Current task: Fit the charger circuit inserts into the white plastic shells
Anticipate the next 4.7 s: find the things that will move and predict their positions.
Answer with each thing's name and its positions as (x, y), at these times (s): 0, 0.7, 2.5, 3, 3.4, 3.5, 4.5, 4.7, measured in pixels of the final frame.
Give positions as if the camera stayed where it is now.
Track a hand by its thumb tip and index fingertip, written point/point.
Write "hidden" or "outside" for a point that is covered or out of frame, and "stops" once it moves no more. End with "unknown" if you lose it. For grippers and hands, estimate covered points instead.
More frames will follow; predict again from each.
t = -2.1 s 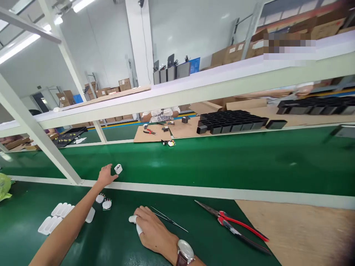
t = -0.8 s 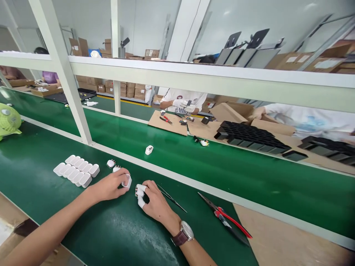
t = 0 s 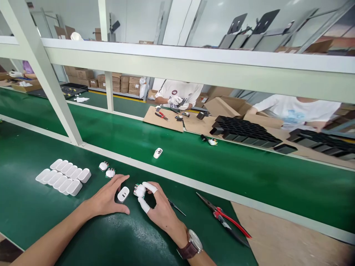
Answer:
white charger circuit insert: (140, 191) (133, 199) hidden hidden hidden hidden hidden hidden
white plastic charger shell: (123, 194) (126, 198) (129, 198) (132, 200) (135, 202) stops
white charger with circuit fitted: hidden hidden outside outside outside (231, 265) (186, 244) (181, 244)
left hand: (127, 211)/(129, 176) (131, 204)/(135, 186) unknown
right hand: (144, 196)/(143, 183) (140, 206)/(136, 189) (125, 206)/(128, 196) (151, 218)/(156, 197) outside/(267, 265) outside/(256, 264) outside/(205, 247) outside/(187, 239)

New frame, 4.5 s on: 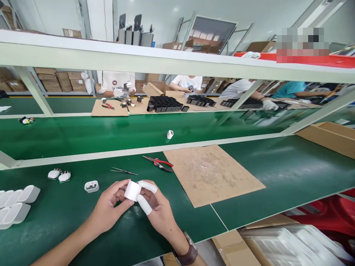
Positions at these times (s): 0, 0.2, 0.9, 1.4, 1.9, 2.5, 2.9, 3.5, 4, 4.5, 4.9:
white plastic charger shell: (92, 187) (92, 187) (92, 187) (92, 187) (92, 187) (92, 187) (92, 187) (92, 186) (98, 182) (104, 186) (104, 187)
white charger with circuit fitted: (133, 191) (129, 193) (124, 191) (125, 192) (126, 193) (142, 190) (149, 185) stops
left hand: (132, 199)/(132, 181) (128, 201)/(128, 180) (125, 199)/(124, 182) (125, 199)/(125, 185) (125, 200)/(126, 187) (124, 199)/(126, 187) (121, 197)/(122, 185) (89, 194)/(95, 189) (94, 193)/(100, 187) (100, 187)/(104, 183) (102, 187)/(106, 186)
right hand: (140, 197)/(139, 183) (131, 203)/(131, 186) (127, 193)/(123, 197) (128, 191)/(125, 195) (125, 199)/(128, 188) (146, 194)/(138, 187) (149, 188)/(146, 179) (109, 194)/(102, 179) (100, 199)/(101, 176) (101, 199)/(101, 179) (99, 199)/(100, 181)

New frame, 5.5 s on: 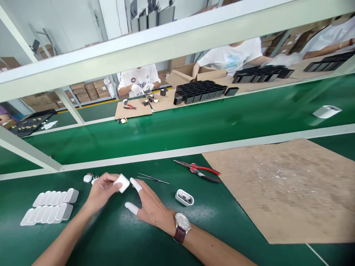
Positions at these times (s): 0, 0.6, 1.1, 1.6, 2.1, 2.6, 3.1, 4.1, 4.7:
white plastic charger shell: (121, 183) (114, 151) (213, 136) stops
white charger with circuit fitted: (185, 198) (185, 198) (181, 195) (153, 192) (126, 190) (126, 193) (124, 191) (124, 193) (119, 193)
left hand: (120, 182)/(118, 180) (119, 154)/(117, 147) (183, 197)/(187, 198) unknown
right hand: (129, 204)/(130, 179) (130, 206)/(127, 199) unknown

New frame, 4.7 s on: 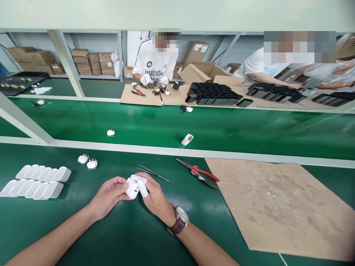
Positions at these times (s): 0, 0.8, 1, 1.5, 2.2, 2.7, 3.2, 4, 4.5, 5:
white charger with circuit fitted: (133, 189) (168, 139) (175, 141) stops
white charger circuit insert: (110, 133) (128, 133) (129, 133) (134, 173) (133, 177) (135, 178) (132, 179) (130, 186) stops
white plastic charger shell: (64, 174) (64, 174) (64, 174) (64, 174) (68, 169) (120, 183) (120, 180) (122, 185) (123, 185) (126, 187)
left hand: (129, 183)/(130, 185) (134, 138)/(134, 129) (130, 137)/(129, 131) (131, 177)/(132, 162) (67, 168)/(66, 174) (122, 178)/(121, 176) (123, 187)/(123, 168) (126, 190)/(128, 177) (126, 189)/(130, 178) (128, 192)/(132, 179)
right hand: (139, 183)/(131, 178) (142, 180)/(137, 172) (154, 170)/(149, 163) (145, 174)/(139, 166) (136, 178)/(131, 172) (138, 183)/(134, 174) (139, 184)/(134, 174) (137, 191)/(130, 178) (136, 192)/(130, 177) (130, 195)/(126, 185)

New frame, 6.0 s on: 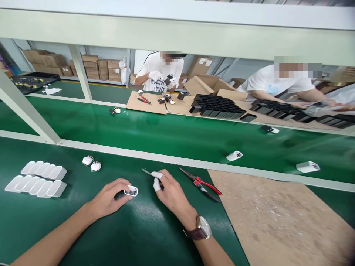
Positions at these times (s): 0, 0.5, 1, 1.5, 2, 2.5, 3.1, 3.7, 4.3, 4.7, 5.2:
white plastic charger shell: (131, 191) (121, 191) (119, 192) (122, 193) (142, 204) (157, 201) (150, 176) (135, 147) stops
metal tweezers: (151, 174) (142, 187) (138, 189) (146, 176) (163, 172) stops
white charger circuit insert: (96, 166) (96, 166) (96, 166) (96, 166) (96, 166) (96, 166) (96, 166) (96, 166) (95, 165) (123, 178) (126, 179)
white plastic charger shell: (57, 188) (57, 188) (57, 188) (57, 188) (57, 188) (57, 188) (57, 188) (57, 188) (64, 187) (95, 186) (112, 177)
left hand: (128, 195)/(131, 191) (130, 198)/(128, 185) (130, 198)/(128, 187) (128, 196)/(131, 197) (130, 185)/(132, 191) (135, 188)/(140, 194) (122, 164)/(120, 158) (94, 142)/(89, 134) (60, 193)/(58, 196) (94, 191)/(96, 186) (113, 185)/(112, 163)
right hand: (160, 179)/(153, 176) (155, 192)/(150, 197) (150, 195)/(146, 202) (156, 180)/(150, 178) (133, 200)/(135, 178) (134, 200)/(135, 181) (162, 172)/(157, 169) (159, 172)/(154, 166) (95, 174)/(97, 170) (133, 185)/(122, 177) (131, 182)/(125, 173)

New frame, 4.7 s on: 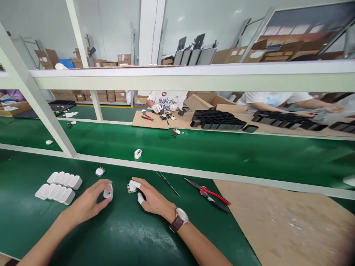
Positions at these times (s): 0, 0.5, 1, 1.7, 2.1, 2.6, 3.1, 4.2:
white plastic charger shell: (108, 192) (122, 186) (124, 189) (124, 189) (129, 193) (129, 191) (132, 188) (128, 176)
left hand: (108, 197)/(109, 193) (123, 194)/(122, 173) (125, 194)/(125, 175) (126, 195)/(126, 177) (128, 201)/(128, 178) (127, 197)/(132, 194) (129, 187)/(130, 187) (127, 176)/(124, 174)
right hand: (141, 194)/(131, 186) (139, 191)/(134, 182) (136, 195)/(130, 182) (136, 196)/(129, 182) (133, 200)/(127, 191) (141, 189)/(134, 182) (135, 200)/(132, 180) (134, 197)/(134, 177)

